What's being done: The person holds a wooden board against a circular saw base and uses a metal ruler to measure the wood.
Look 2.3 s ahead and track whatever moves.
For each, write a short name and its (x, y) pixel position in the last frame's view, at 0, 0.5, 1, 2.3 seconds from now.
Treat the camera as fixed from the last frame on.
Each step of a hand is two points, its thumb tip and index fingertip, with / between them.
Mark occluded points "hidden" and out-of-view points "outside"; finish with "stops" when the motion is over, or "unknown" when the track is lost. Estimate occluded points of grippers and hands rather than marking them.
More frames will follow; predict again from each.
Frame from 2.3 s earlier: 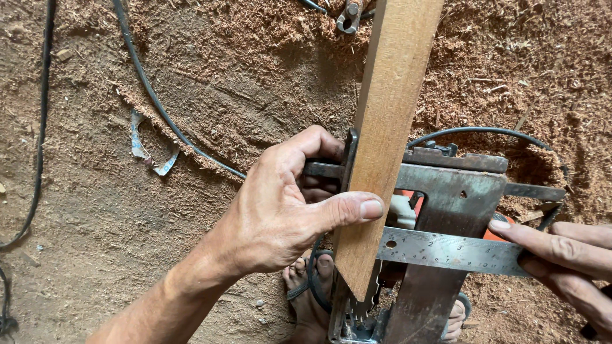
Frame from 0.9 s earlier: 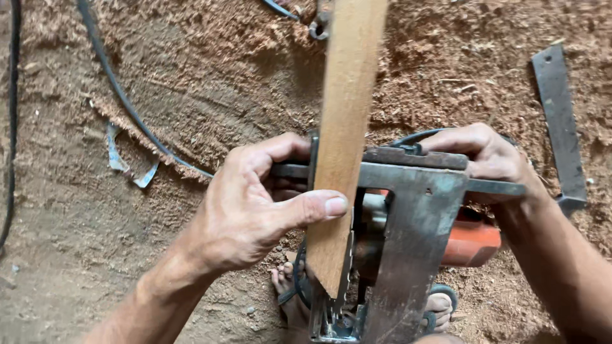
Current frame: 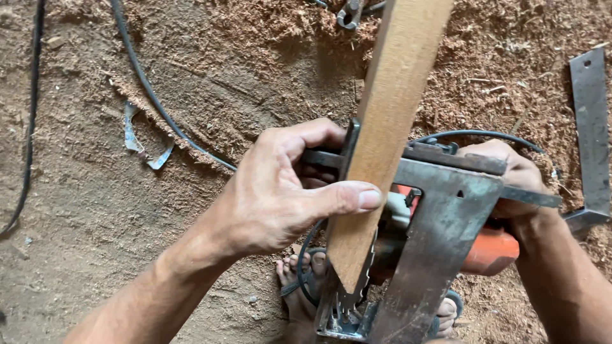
wooden board with angled ends: (384, 124) (391, 120) (388, 119) (408, 122)
left hand: (376, 205)/(373, 171) (380, 204)/(371, 178) (375, 204)/(372, 176) (392, 205)/(398, 173)
right hand: (482, 189)/(488, 193) (491, 199)/(469, 171) (491, 195)/(443, 178) (501, 186)/(479, 201)

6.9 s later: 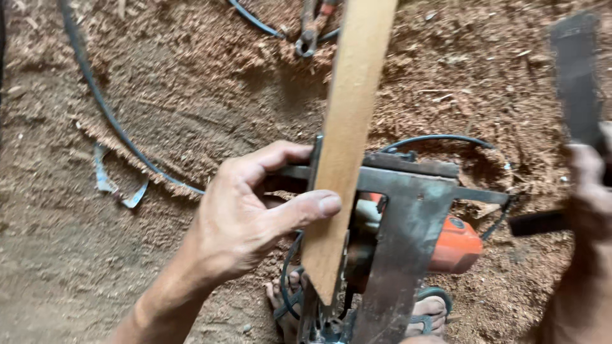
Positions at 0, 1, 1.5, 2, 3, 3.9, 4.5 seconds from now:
wooden board with angled ends: (346, 129) (335, 132) (330, 132) (356, 127) (350, 126) (357, 126) (375, 126)
orange circular saw: (397, 244) (404, 245) (404, 242) (413, 237) (406, 239) (402, 245) (411, 242)
metal try square ruler: (583, 119) (528, 115) (528, 115) (528, 115) (528, 115) (528, 115) (525, 128)
left hand: (334, 209)/(330, 164) (332, 196)/(328, 157) (329, 199)/(325, 166) (351, 191)/(340, 155) (348, 188)/(349, 161) (350, 194)/(359, 165) (364, 192)/(363, 163)
right hand: (563, 149)/(566, 130) (449, 201)/(420, 182) (439, 170)/(413, 162) (455, 184)/(430, 192) (440, 185)/(419, 191) (427, 163)/(411, 165) (498, 89)/(513, 105)

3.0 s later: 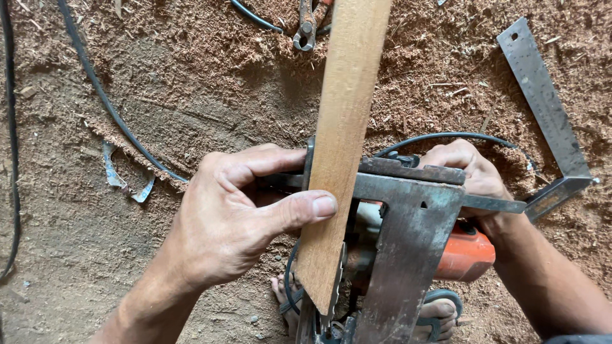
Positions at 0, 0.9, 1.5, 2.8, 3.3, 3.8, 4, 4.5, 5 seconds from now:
wooden board with angled ends: (339, 139) (346, 140) (367, 139) (356, 142) (361, 140) (357, 145) (359, 146) (360, 146) (363, 135)
orange circular saw: (404, 256) (398, 263) (401, 268) (398, 273) (405, 267) (403, 268) (404, 269) (403, 269) (407, 260)
metal try square ruler: (551, 115) (551, 115) (549, 134) (606, 133) (552, 184) (465, 266) (459, 269) (463, 265) (500, 196)
left hand: (334, 207)/(340, 174) (334, 216)/(350, 180) (351, 212)/(356, 176) (338, 231)/(330, 160) (344, 226)/(335, 155) (342, 224)/(334, 160) (347, 224)/(341, 169) stops
right hand: (447, 195)/(426, 198) (433, 172)/(417, 172) (521, 89)/(538, 106) outside unknown

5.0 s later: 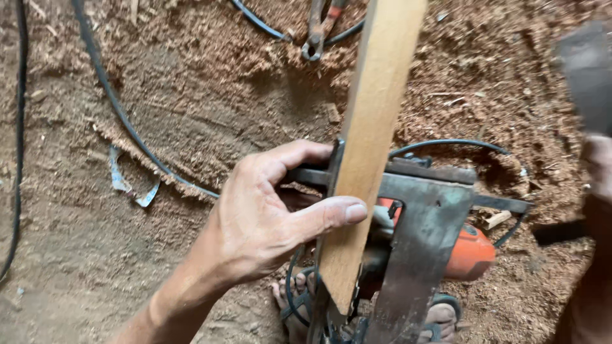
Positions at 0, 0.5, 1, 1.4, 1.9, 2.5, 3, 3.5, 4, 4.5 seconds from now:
wooden board with angled ends: (370, 134) (367, 133) (367, 137) (372, 136) (364, 128) (366, 143) (356, 141) (344, 143) (338, 140) (351, 147)
orange circular saw: (413, 250) (417, 251) (416, 251) (421, 253) (414, 255) (407, 258) (404, 285) (395, 293) (399, 287) (399, 287)
metal try square ruler: (494, 197) (525, 136) (525, 136) (525, 136) (525, 136) (525, 136) (502, 129) (491, 142) (527, 145) (501, 179)
left hand: (357, 214)/(346, 163) (359, 210)/(352, 172) (359, 213)/(354, 177) (365, 210)/(364, 174) (357, 211)/(355, 177) (355, 214)/(356, 186) (347, 218)/(340, 193) (336, 220)/(325, 198) (334, 221)/(330, 189) (344, 218)/(336, 190)

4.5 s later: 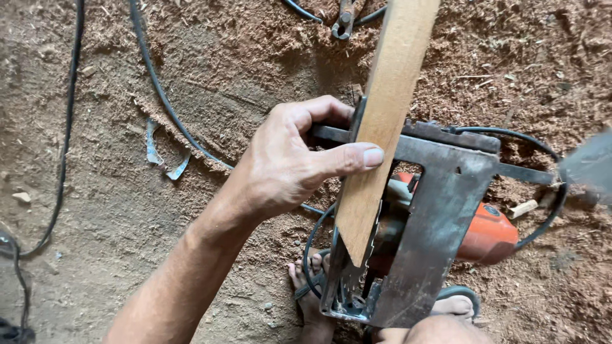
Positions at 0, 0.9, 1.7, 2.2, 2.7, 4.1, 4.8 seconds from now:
wooden board with angled ends: (388, 100) (392, 109) (392, 113) (395, 115) (400, 93) (556, 179) (604, 249)
orange circular saw: (428, 229) (431, 223) (425, 220) (430, 220) (453, 215) (420, 268) (438, 306)
metal try square ruler: (526, 168) (468, 234) (474, 238) (472, 239) (574, 114) (607, 143) (607, 143)
left hand: (379, 163)/(370, 146) (386, 163)/(371, 150) (388, 162)/(372, 149) (391, 161)/(374, 151) (387, 162)/(379, 138) (475, 249)/(475, 221) (510, 320)/(508, 248)

